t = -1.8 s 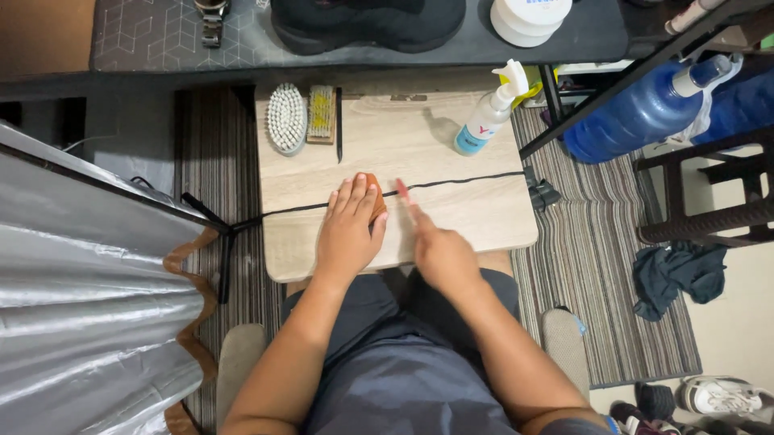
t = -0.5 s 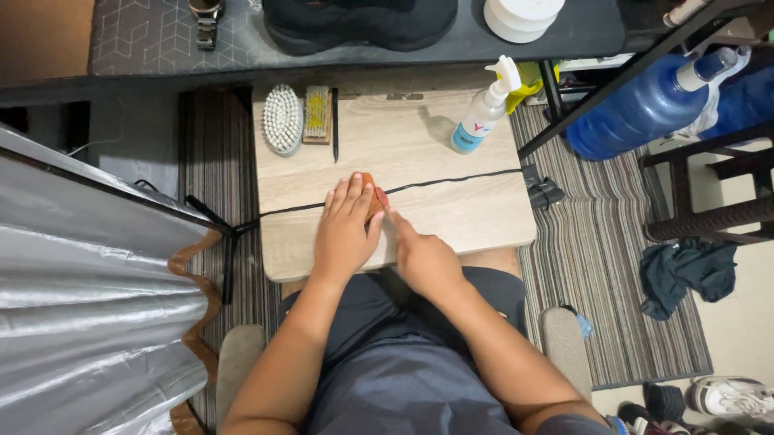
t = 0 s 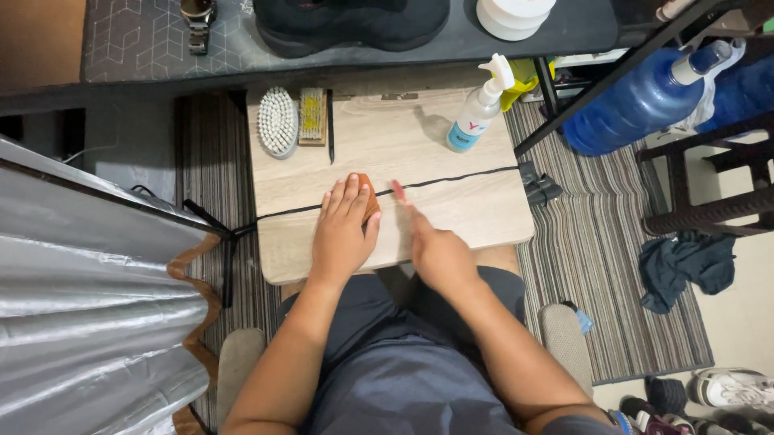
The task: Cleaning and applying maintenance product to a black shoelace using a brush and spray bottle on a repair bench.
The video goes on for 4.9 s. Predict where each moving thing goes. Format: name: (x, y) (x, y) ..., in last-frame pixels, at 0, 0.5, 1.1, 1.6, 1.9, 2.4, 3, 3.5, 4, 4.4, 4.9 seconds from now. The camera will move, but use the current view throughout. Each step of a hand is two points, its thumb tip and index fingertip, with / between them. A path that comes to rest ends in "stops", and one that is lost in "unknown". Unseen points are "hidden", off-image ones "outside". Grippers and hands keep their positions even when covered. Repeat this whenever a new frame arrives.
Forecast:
pink toothbrush: (405, 202) (413, 201) (410, 202) (391, 209) (394, 205) (389, 206) (415, 197) (391, 206) (390, 211) (417, 194) (402, 203)
right hand: (414, 235)/(411, 210) (424, 229)/(418, 209) (421, 229)/(415, 210) (401, 240)/(397, 218) (406, 234)/(401, 214) (402, 237)/(397, 215) (426, 224)/(420, 204) (406, 234)/(399, 215) (404, 238)/(394, 219) (436, 223)/(424, 203) (420, 228)/(409, 211)

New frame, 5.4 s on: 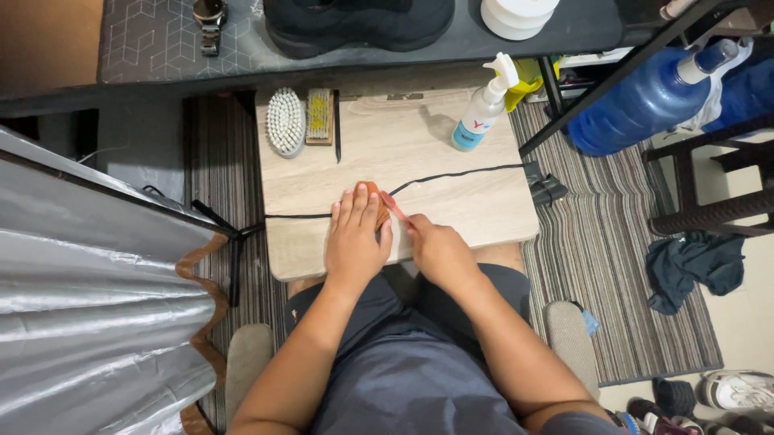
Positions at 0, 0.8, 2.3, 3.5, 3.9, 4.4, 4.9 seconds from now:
pink toothbrush: (398, 213) (409, 202) (423, 196) (427, 192) (407, 206) (399, 211) (409, 205)
right hand: (410, 231)/(411, 223) (423, 221)/(421, 214) (436, 215)/(435, 208) (438, 212)/(439, 204) (420, 224)/(421, 215) (411, 228)/(413, 221) (421, 225)/(421, 217)

